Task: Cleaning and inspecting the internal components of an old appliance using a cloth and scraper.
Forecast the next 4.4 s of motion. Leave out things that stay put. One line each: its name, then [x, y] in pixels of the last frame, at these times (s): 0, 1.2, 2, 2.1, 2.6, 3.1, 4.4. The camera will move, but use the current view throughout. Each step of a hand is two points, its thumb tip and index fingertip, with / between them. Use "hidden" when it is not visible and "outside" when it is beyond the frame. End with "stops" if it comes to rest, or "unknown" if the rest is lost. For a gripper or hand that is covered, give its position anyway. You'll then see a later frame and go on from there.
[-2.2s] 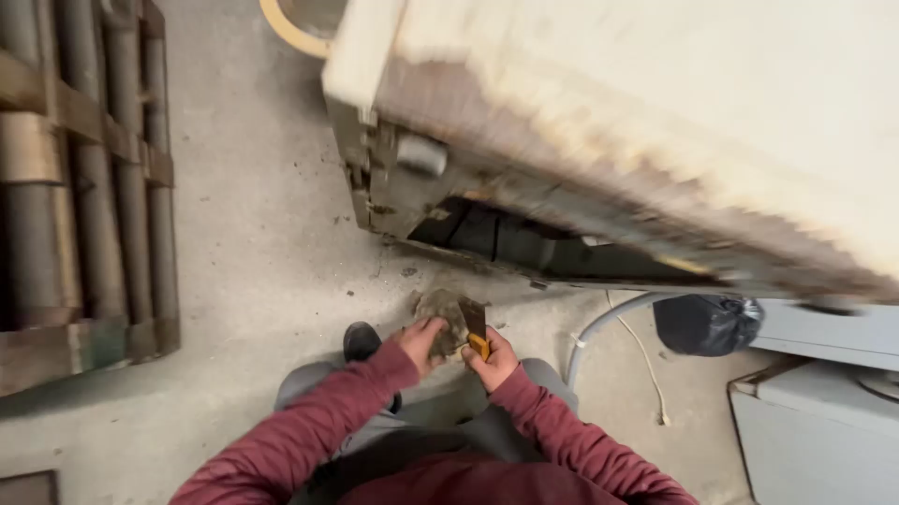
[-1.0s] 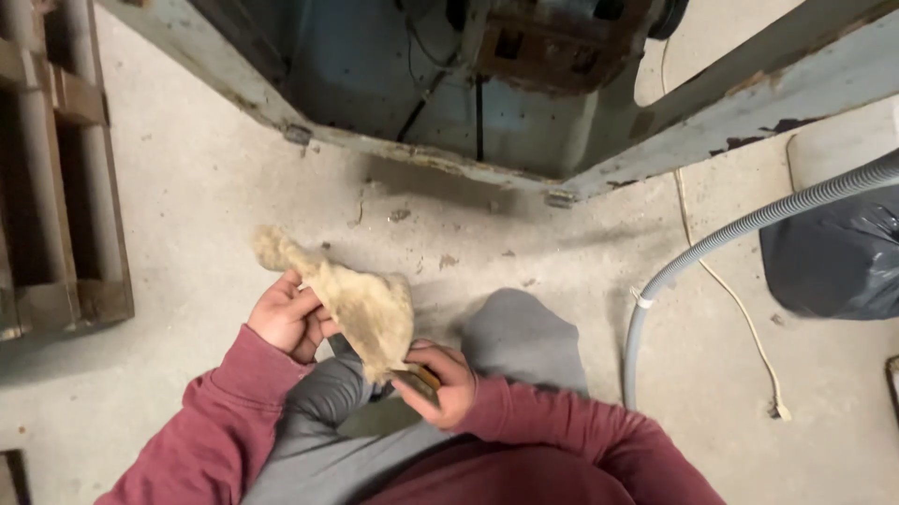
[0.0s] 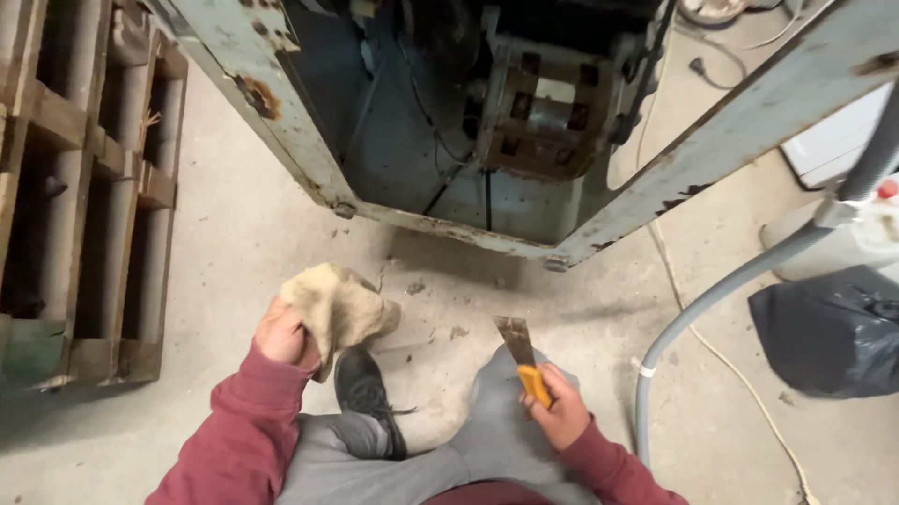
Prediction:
dirty beige cloth: [337, 309] [388, 236] [402, 233] [408, 226] [426, 208] [415, 206] [422, 209]
left hand: [314, 294]/[330, 273] [364, 227]/[375, 210] [378, 230]/[391, 222] [392, 225]/[403, 213] [414, 201]/[424, 200] stops
right hand: [528, 398]/[522, 373] [693, 11]/[688, 23] outside outside outside outside outside

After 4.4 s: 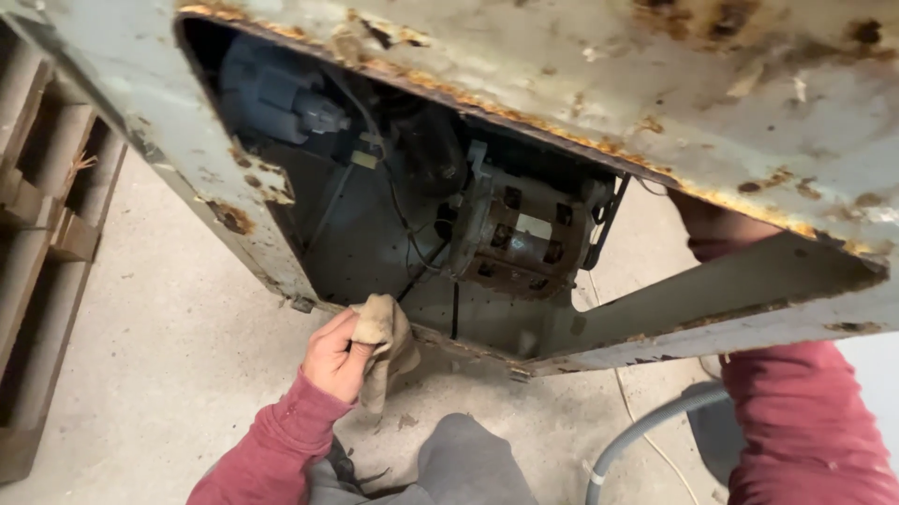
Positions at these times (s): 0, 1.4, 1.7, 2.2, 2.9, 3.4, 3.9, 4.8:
metal scraper with orange handle: hidden [602, 151] [594, 142] [600, 135] [588, 129] hidden hidden hidden
right hand: [648, 156]/[667, 130] [614, 168]/[619, 143] [619, 165]/[620, 146] [627, 156]/[627, 142] [613, 152]/[606, 130] [622, 148]/[610, 123] [626, 140]/[634, 113] [629, 136]/[657, 85]

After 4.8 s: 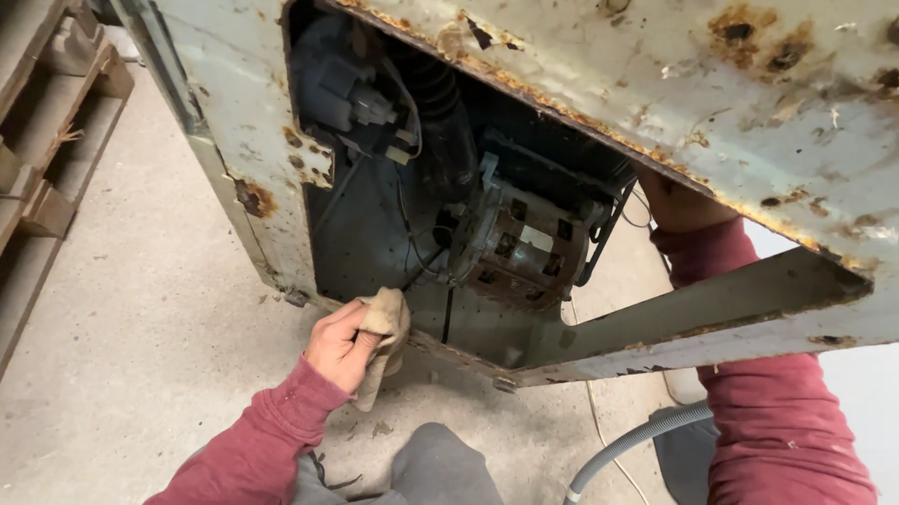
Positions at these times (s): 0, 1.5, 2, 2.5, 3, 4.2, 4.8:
dirty beige cloth: [385, 332] [388, 329] [390, 329] [394, 336] [487, 288] [572, 232] [576, 234]
metal scraper with orange handle: hidden hidden [657, 197] hidden hidden [586, 401] [570, 401]
left hand: [378, 322]/[388, 321] [384, 318]/[392, 313] [385, 320]/[393, 318] [383, 330]/[401, 325] [475, 259]/[499, 239] [446, 109]/[463, 81] [423, 102]/[438, 71]
right hand: [632, 162]/[661, 119] [650, 158]/[666, 135] [664, 207]/[669, 190] [666, 209]/[665, 207] [663, 313]/[658, 307] [599, 415]/[604, 405] [584, 423]/[589, 413]

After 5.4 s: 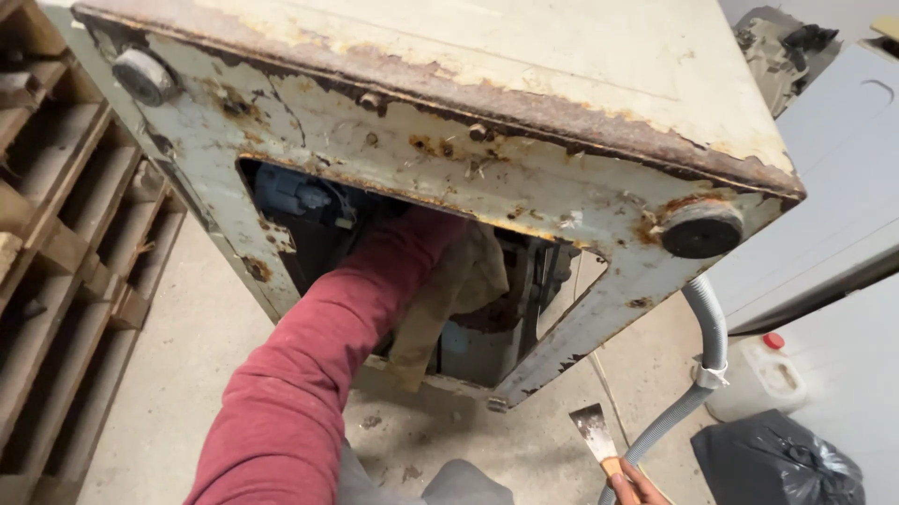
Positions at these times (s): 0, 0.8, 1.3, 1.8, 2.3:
dirty beige cloth: [461, 285] [458, 291] [488, 284] [497, 282] [489, 284]
metal scraper with orange handle: [601, 446] [609, 470] [605, 461] [613, 450] hidden
left hand: [377, 191]/[384, 166] [349, 186]/[354, 155] [505, 195]/[505, 167] [499, 212]/[499, 189] [491, 214]/[479, 191]
right hand: [616, 474]/[624, 460] [614, 475]/[621, 462] [620, 492]/[626, 477] [627, 481]/[632, 465] [628, 313]/[624, 305]

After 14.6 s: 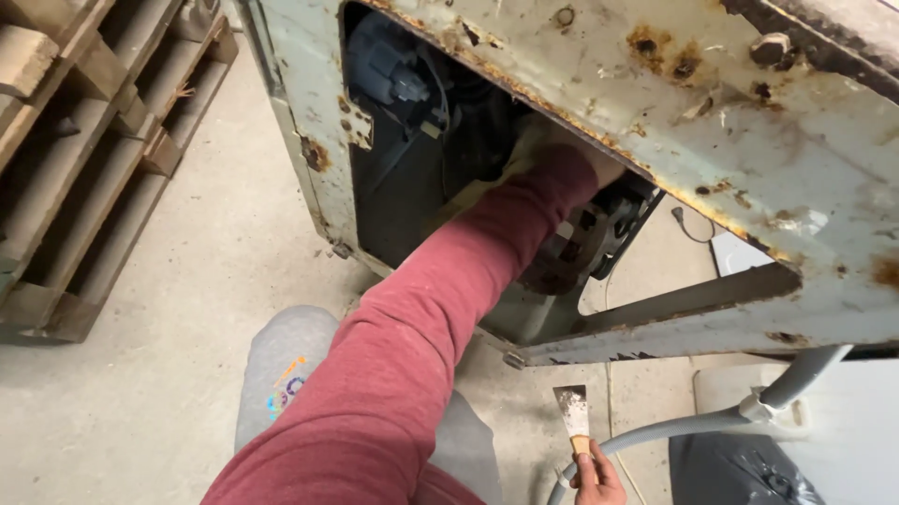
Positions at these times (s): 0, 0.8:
dirty beige cloth: [531, 143] [509, 124]
left hand: [646, 138]/[644, 103] [576, 150]/[573, 90]

